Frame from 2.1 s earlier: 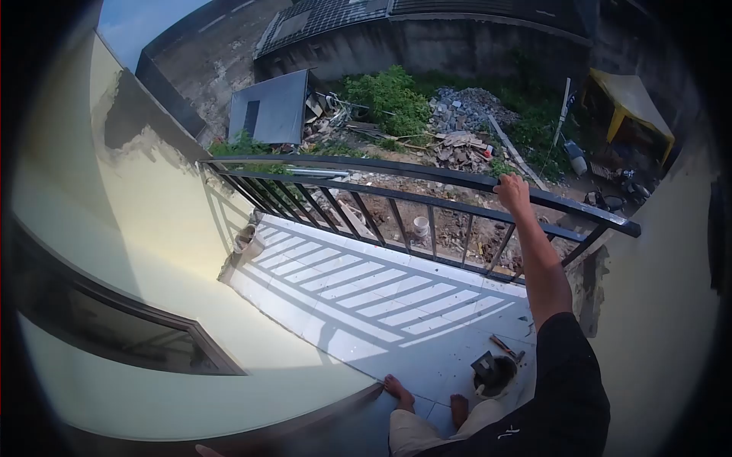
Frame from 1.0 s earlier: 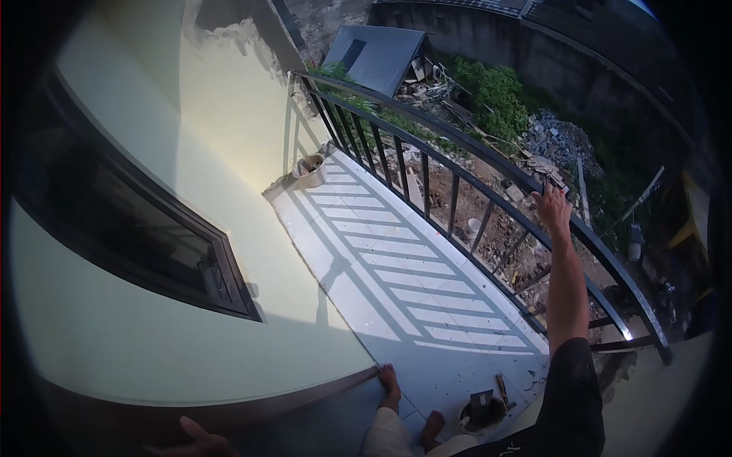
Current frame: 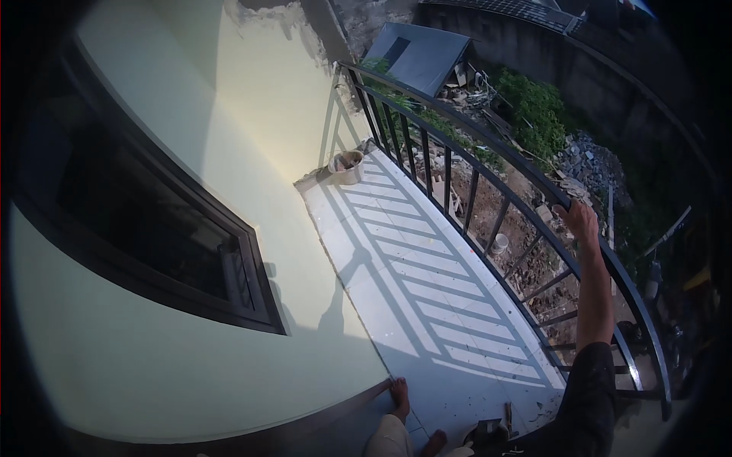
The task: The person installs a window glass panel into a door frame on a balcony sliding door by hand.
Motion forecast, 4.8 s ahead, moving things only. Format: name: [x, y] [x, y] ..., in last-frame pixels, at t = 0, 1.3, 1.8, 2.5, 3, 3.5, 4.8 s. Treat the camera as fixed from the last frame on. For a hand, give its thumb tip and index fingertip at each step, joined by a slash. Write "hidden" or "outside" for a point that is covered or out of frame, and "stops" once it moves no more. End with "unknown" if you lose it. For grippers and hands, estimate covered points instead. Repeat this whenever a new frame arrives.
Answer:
left hand: [202, 456]/outside [218, 441]/[159, 453] stops
right hand: [557, 206]/[573, 209] outside outside outside outside stops

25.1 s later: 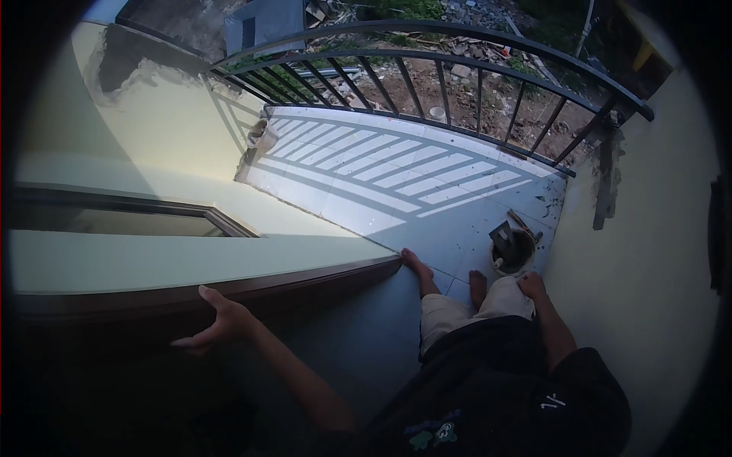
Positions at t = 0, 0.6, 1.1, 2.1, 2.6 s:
right hand: [518, 281]/[522, 280] [526, 270]/[529, 270] [528, 273]/[532, 271] stops

